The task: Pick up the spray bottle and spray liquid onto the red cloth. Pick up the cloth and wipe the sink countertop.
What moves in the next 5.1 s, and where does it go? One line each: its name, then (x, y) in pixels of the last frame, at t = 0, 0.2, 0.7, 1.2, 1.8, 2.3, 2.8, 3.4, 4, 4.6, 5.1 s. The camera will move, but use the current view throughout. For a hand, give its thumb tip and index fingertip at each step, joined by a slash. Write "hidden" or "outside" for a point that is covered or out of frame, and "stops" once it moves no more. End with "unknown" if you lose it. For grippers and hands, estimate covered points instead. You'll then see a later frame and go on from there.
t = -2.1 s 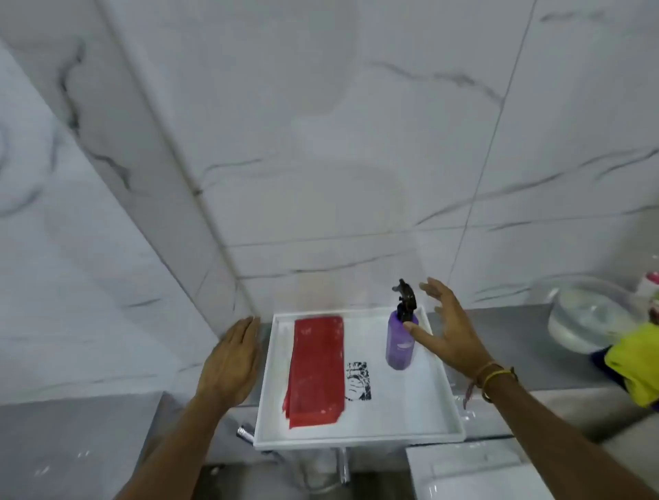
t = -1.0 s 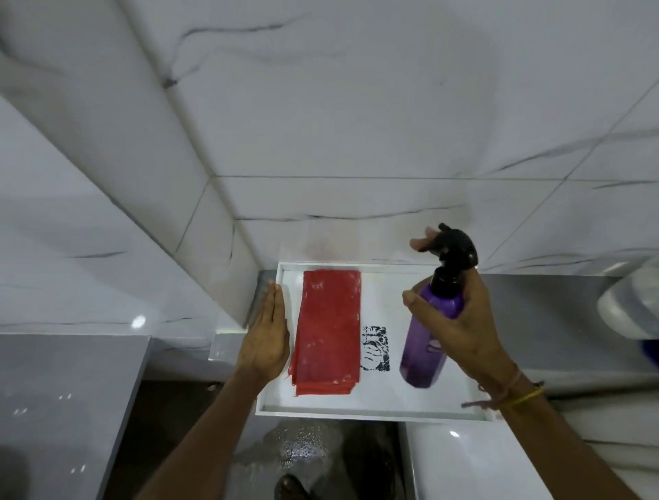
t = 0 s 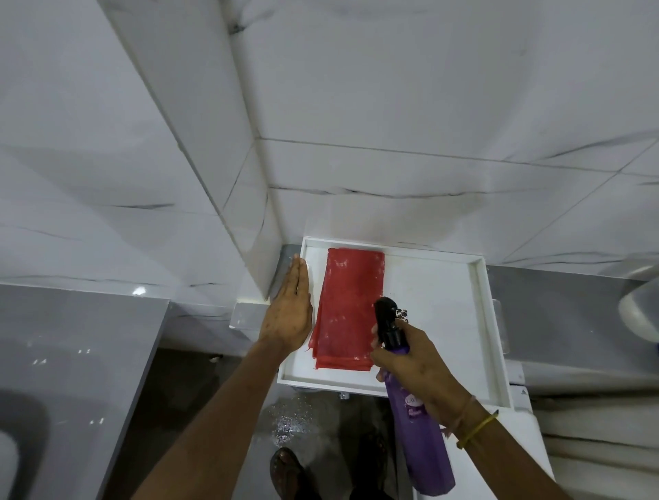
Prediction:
purple spray bottle: (412, 405) (414, 404) (411, 399) (406, 397) (400, 429) (407, 425) (479, 325) (465, 292) stops
left hand: (310, 293)/(298, 258) (310, 293)/(298, 259) (310, 294)/(298, 259) (311, 293)/(298, 260) (309, 293)/(298, 259) (309, 293)/(299, 259) (310, 294)/(298, 260) (316, 296)/(300, 260) (308, 293)/(306, 261) (324, 300)/(328, 290) (289, 298)/(300, 277)
right hand: (372, 353)/(371, 337) (377, 349)/(376, 331) (374, 343)/(375, 333) (366, 340)/(363, 325) (357, 375)/(354, 361) (365, 365)/(372, 364) (473, 281)/(497, 243) (454, 265)/(483, 234) (442, 347)/(468, 334) (360, 267)/(379, 275) (359, 279)/(353, 264)

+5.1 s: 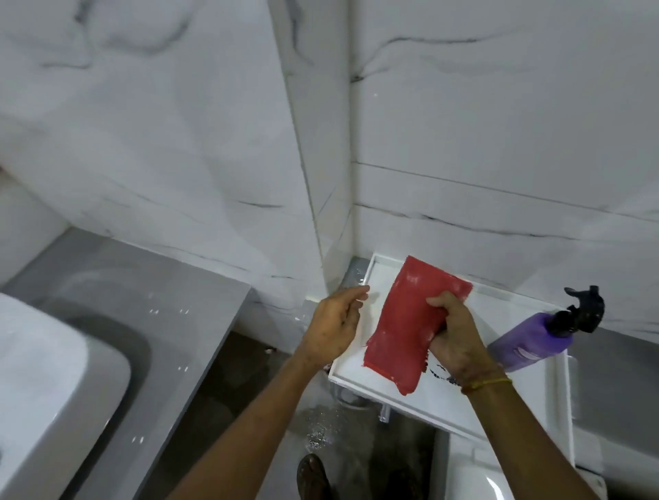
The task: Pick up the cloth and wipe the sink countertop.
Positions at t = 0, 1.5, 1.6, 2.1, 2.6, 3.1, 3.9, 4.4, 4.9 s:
red folded cloth: (412, 322) (190, 306) (201, 318) (166, 293) (189, 318) (150, 291) (187, 359) (199, 330) (122, 415)
left hand: (353, 303)/(366, 287) (68, 326)/(33, 320) (72, 319)/(32, 318) (69, 315)/(31, 316) (69, 316)/(37, 318) (67, 314)/(26, 311) (69, 315)/(29, 312) (76, 330)/(46, 320) (97, 444)/(102, 412)
right hand: (422, 300)/(418, 284) (141, 299)/(169, 263) (141, 321)/(167, 290) (111, 299)/(124, 273) (154, 343)/(148, 308) (112, 306)/(107, 280) (163, 389)/(168, 354) (158, 341)/(162, 311) (122, 416)/(117, 381)

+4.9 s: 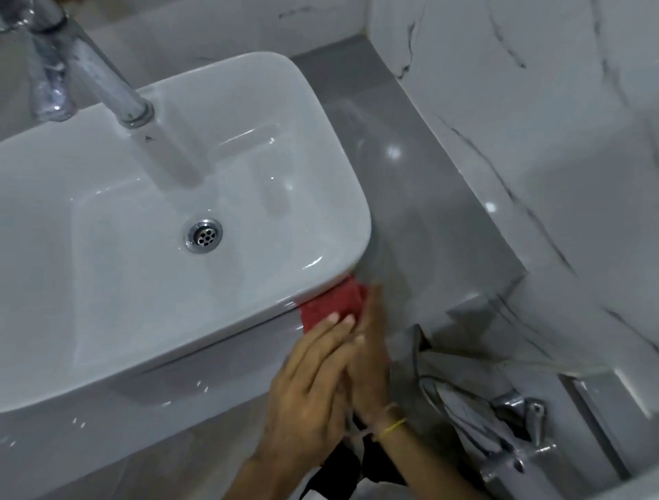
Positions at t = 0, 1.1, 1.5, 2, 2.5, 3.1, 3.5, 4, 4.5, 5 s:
red folded cloth: (338, 311) (121, 422) (70, 446) outside (11, 429) (20, 473) outside (20, 456) (79, 449) (155, 458)
left hand: (339, 361)/(358, 328) (159, 405)/(139, 378) (94, 425)/(68, 398) outside (20, 381)/outside (39, 448)/(32, 409) outside (40, 419)/(17, 390) (92, 406)/(74, 383) (161, 437)/(144, 393)
right hand: (342, 317)/(357, 276) (148, 348)/(163, 284) outside outside outside outside outside outside outside (125, 472)/(139, 446)

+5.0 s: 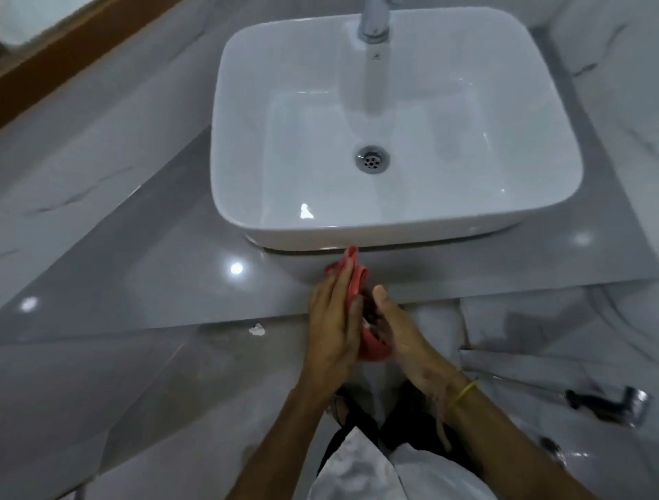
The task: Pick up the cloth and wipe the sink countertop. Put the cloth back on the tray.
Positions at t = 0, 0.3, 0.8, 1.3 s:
red folded cloth: (359, 304) (502, 333) outside outside
left hand: (357, 294)/(348, 256) (480, 333)/(452, 250) outside outside
right hand: (366, 295)/(341, 293) (486, 330)/(472, 307) outside outside

